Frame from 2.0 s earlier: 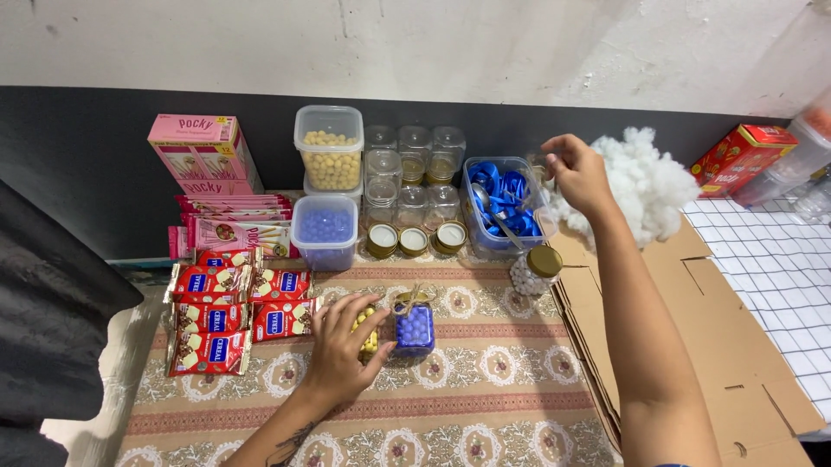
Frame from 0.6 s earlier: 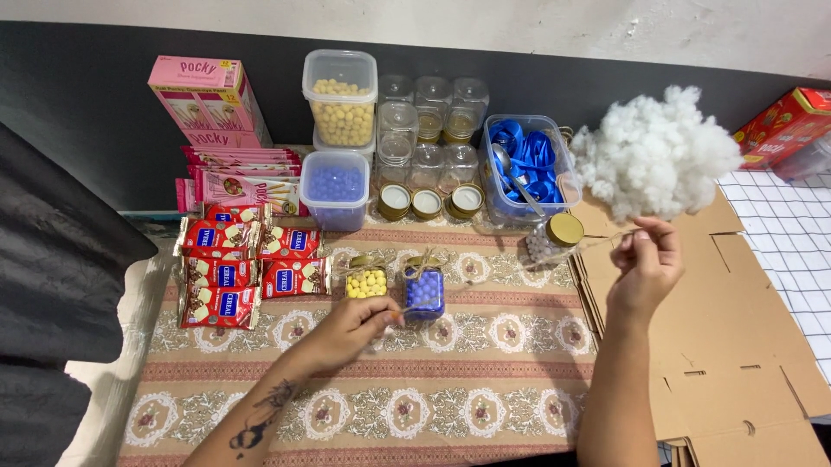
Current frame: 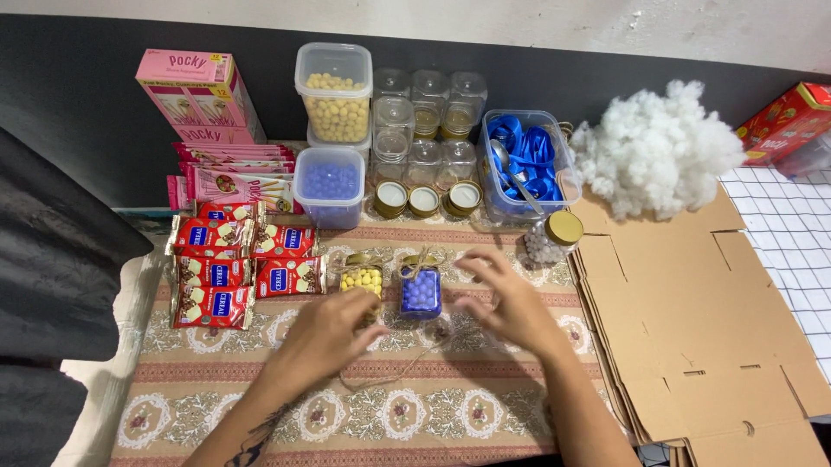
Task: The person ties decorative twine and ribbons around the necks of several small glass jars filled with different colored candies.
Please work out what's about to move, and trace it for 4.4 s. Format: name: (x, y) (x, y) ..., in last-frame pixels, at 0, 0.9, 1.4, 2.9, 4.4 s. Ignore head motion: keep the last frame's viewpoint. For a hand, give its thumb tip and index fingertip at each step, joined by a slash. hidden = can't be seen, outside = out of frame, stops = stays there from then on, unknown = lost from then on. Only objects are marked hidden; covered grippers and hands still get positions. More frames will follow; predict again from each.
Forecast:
jar of white candies with gold lid: (551, 239) (551, 239) (553, 243) (433, 345) (428, 344)
piece of jute twine: (418, 359) (418, 359) (479, 313) (471, 301) (437, 317)
jar of yellow candies with twine bow: (361, 282) (369, 264) stops
left hand: (378, 327)/(379, 310) (390, 302)/(385, 285) (417, 343)/(417, 343) (405, 329)/(417, 313) (396, 328)/(401, 337)
right hand: (455, 301)/(450, 267) (463, 264)/(459, 243) (535, 246)/(572, 222) (435, 334)/(422, 294) (429, 323)/(429, 309)

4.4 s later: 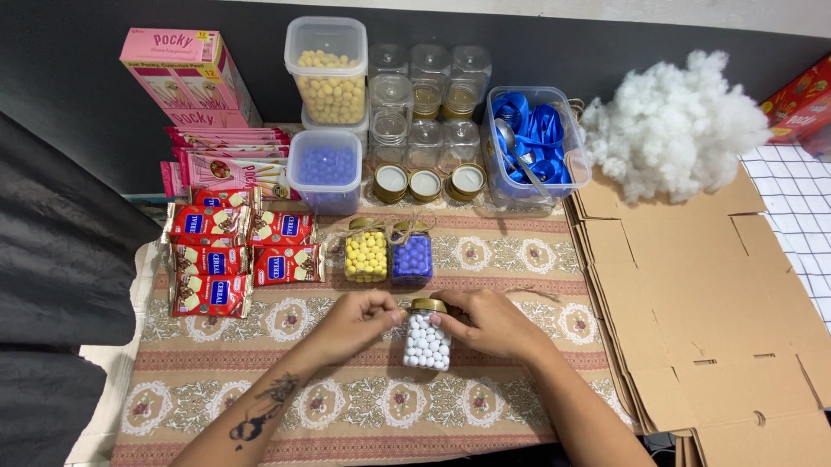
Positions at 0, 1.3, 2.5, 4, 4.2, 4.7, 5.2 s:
piece of jute twine: (435, 309) (405, 316) (422, 322) (464, 324) (468, 318) (444, 287) (443, 284)
left hand: (395, 319)/(400, 328) (271, 239)/(280, 257) (261, 239)/(272, 259) (434, 250)/(445, 244) (439, 273)/(451, 256) (440, 268)/(443, 257) (437, 251)/(431, 248)
right hand: (427, 314)/(429, 299) (426, 318)/(421, 307) (505, 282)/(498, 282) (477, 262)/(493, 157) (478, 266)/(463, 202) (460, 247)/(435, 225) (456, 272)/(447, 277)

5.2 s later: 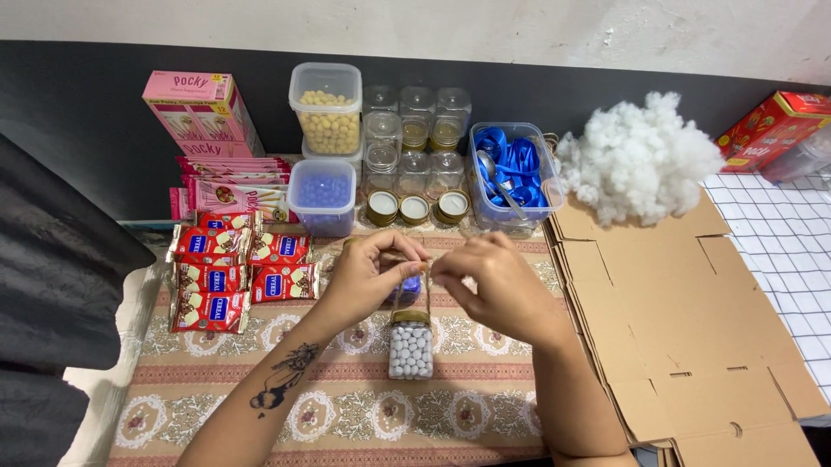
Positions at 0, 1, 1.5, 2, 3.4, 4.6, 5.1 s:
piece of jute twine: (427, 288) (428, 287) (412, 317) (415, 323) stops
left hand: (423, 261)/(418, 258) (419, 267)/(421, 266) (346, 305)/(355, 310) (324, 327)/(336, 324) (388, 333)/(397, 335) (399, 336)/(400, 339) (396, 333)/(400, 332)
right hand: (439, 279)/(431, 284) (430, 262)/(416, 264) (487, 314)/(475, 317) (511, 317)/(502, 318) (435, 330)/(431, 312) (428, 324)/(432, 328) (435, 322)/(434, 327)

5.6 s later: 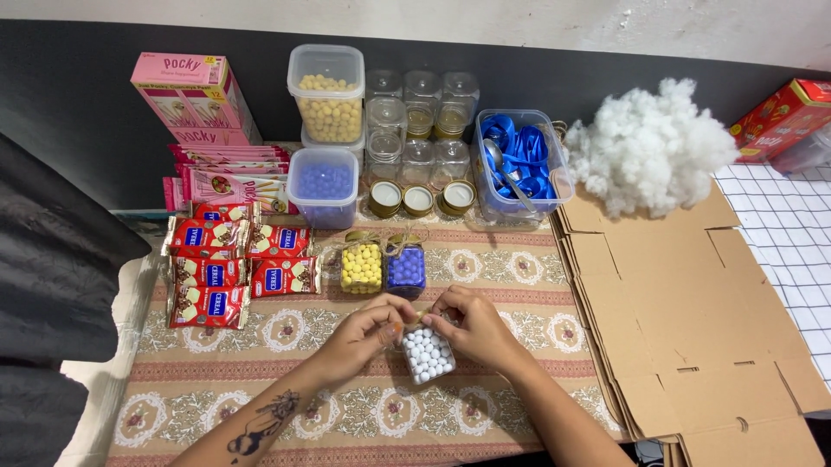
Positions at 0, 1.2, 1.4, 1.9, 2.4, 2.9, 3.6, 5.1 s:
jar of white candies with gold lid: (427, 350) (421, 354) (427, 356) (420, 366) (415, 367) (415, 360) (420, 355) (414, 356)
left hand: (402, 327)/(406, 337) (406, 324)/(419, 313) (413, 337)/(426, 318) (416, 337)/(420, 332) (413, 331)/(416, 335) (409, 332)/(412, 328) (409, 338)/(403, 330) (382, 339)/(379, 338)
right hand: (425, 320)/(433, 322) (427, 322)/(422, 320) (424, 328)/(418, 322) (437, 321)/(424, 305) (424, 331)/(421, 329) (424, 335)/(424, 330) (414, 317)/(409, 318) (447, 327)/(447, 328)

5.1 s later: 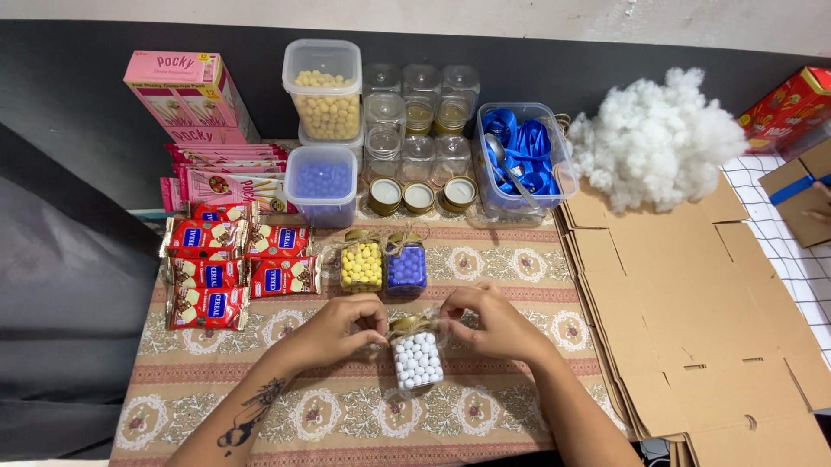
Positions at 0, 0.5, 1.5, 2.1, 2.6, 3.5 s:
left hand: (382, 339)/(379, 339) (384, 347)/(373, 348) (385, 339)/(381, 345) (385, 341)/(380, 350) (378, 328)/(382, 334) (396, 323)/(405, 294)
right hand: (448, 327)/(448, 328) (439, 330)/(441, 335) (432, 323)/(429, 317) (430, 326)/(434, 324) (440, 321)/(444, 322) (434, 315)/(423, 300)

